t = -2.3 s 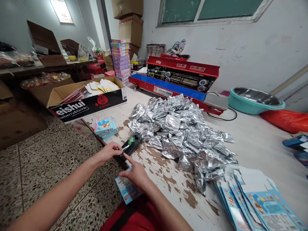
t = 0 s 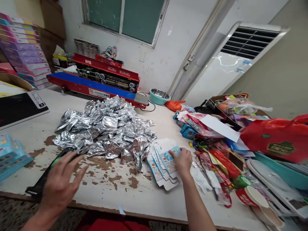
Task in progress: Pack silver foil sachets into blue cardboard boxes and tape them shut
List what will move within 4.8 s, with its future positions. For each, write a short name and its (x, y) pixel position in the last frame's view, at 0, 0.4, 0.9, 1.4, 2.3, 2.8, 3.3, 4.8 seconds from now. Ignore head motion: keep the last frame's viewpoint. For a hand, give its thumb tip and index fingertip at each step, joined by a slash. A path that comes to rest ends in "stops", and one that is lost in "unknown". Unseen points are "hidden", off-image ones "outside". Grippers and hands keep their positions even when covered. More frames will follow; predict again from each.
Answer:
blue cardboard box: (169, 158) (130, 178) (106, 186) (96, 221) (82, 230) (48, 224) (50, 228) (125, 186)
left hand: (85, 166)/(84, 155) (127, 178)/(126, 172) (103, 178)/(94, 168) (98, 187)/(99, 196) (94, 201)/(100, 200) (29, 187)/(31, 184) (33, 196)/(27, 204) (110, 144)/(109, 138)
right hand: (172, 150)/(181, 149) (137, 171)/(138, 169) (116, 180)/(115, 174) (114, 188)/(114, 197) (103, 198)/(102, 200) (51, 206)/(61, 179) (37, 225)/(46, 186) (121, 198)/(128, 172)

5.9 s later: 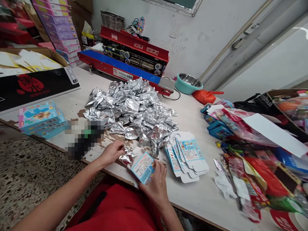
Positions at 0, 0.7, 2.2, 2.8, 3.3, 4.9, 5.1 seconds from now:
blue cardboard box: (143, 167) (123, 177) (114, 199) (90, 178) (98, 167) hidden (34, 109)
blue cardboard box: (192, 151) (192, 151) (192, 151) (192, 151) (192, 151) (193, 150) (184, 149)
left hand: (124, 152)/(123, 152) (124, 165)/(121, 151) (111, 175)/(114, 179) (76, 148)/(76, 148) (70, 154)/(67, 158) unknown
right hand: (144, 178)/(154, 159) (126, 178)/(136, 157) (119, 177)/(120, 176) (75, 176)/(79, 147) (90, 157)/(101, 136) (192, 149)/(206, 148) (192, 150)/(193, 149)

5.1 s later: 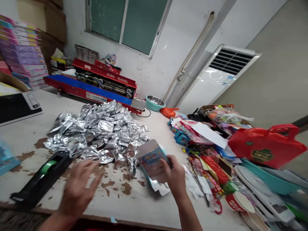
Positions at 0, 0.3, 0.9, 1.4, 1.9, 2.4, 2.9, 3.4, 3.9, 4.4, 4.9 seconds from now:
blue cardboard box: (154, 161) (117, 180) (92, 214) (88, 229) outside (71, 214) outside (35, 217) (61, 208) (115, 191) (116, 196)
right hand: (160, 160)/(161, 159) (124, 181)/(123, 169) (101, 204)/(110, 182) (100, 203)/(103, 196) (98, 201)/(96, 197) (74, 192)/(83, 180) (17, 230)/(30, 192) (38, 202)/(60, 169) (67, 208)/(83, 176) (115, 192)/(111, 182) (116, 212)/(126, 179)

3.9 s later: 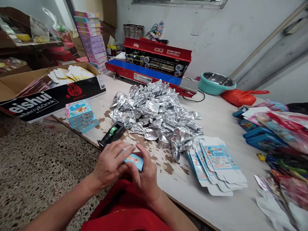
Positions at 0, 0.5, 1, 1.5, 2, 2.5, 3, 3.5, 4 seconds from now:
blue cardboard box: (133, 164) (165, 169) (160, 171) (150, 168) (156, 158) (144, 166) (140, 192) (137, 190) (136, 191)
silver foil sachet: hidden hidden (136, 128) (142, 163) hidden hidden hidden hidden hidden
left hand: (129, 164)/(130, 145) (147, 160)/(151, 156) (137, 131)/(140, 128) (144, 158)/(146, 160) (150, 153)/(149, 144) (141, 156)/(137, 146) (138, 167)/(139, 164) (144, 166)/(146, 169) (129, 170)/(131, 173)
right hand: (131, 164)/(139, 145) (163, 168)/(158, 157) (159, 182)/(170, 160) (151, 178)/(157, 155) (149, 162)/(168, 154) (149, 169)/(156, 156) (149, 174)/(151, 173) (146, 177)/(141, 175) (138, 170)/(140, 170)

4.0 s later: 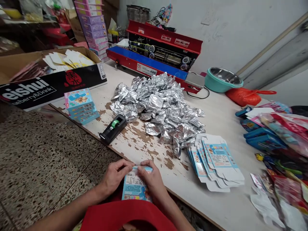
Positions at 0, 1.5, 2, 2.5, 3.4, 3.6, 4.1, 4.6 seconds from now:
blue cardboard box: (137, 185) (126, 156) (102, 128) (74, 95) stops
blue cardboard box: (221, 157) (221, 157) (221, 157) (225, 154) (146, 171) (143, 177) (140, 179) (134, 181)
left hand: (131, 165)/(132, 167) (126, 154)/(126, 144) unknown
right hand: (140, 165)/(142, 165) (128, 146)/(132, 135) (192, 146)/(204, 141) (233, 155)/(244, 155) (152, 162)/(154, 154) (154, 160)/(154, 159) (147, 163)/(147, 159) (144, 164)/(143, 167)

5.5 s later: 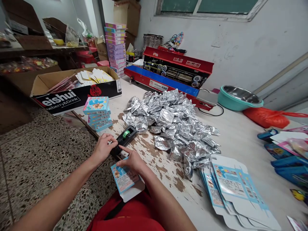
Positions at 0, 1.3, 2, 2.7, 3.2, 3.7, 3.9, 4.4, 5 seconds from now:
blue cardboard box: (126, 178) (156, 179) (193, 189) (221, 206) (221, 206) (186, 192) (185, 191) (189, 175) (163, 203)
silver foil sachet: hidden hidden (168, 144) (169, 145) (167, 170) (169, 172) (165, 174) hidden hidden
left hand: (117, 143)/(116, 144) (140, 163)/(145, 154) (161, 186)/(164, 173) (166, 145)/(166, 146) (168, 168)/(162, 165) (165, 165)/(161, 165) (164, 169)/(161, 168) (168, 165)/(165, 160) (150, 178)/(148, 186)
right hand: (115, 165)/(119, 146) (156, 153)/(152, 156) (196, 175)/(172, 160) (176, 175)/(190, 164) (168, 171)/(167, 171) (174, 200)/(190, 182) (171, 197)/(185, 179) (164, 177)/(188, 171) (161, 189)/(158, 195)

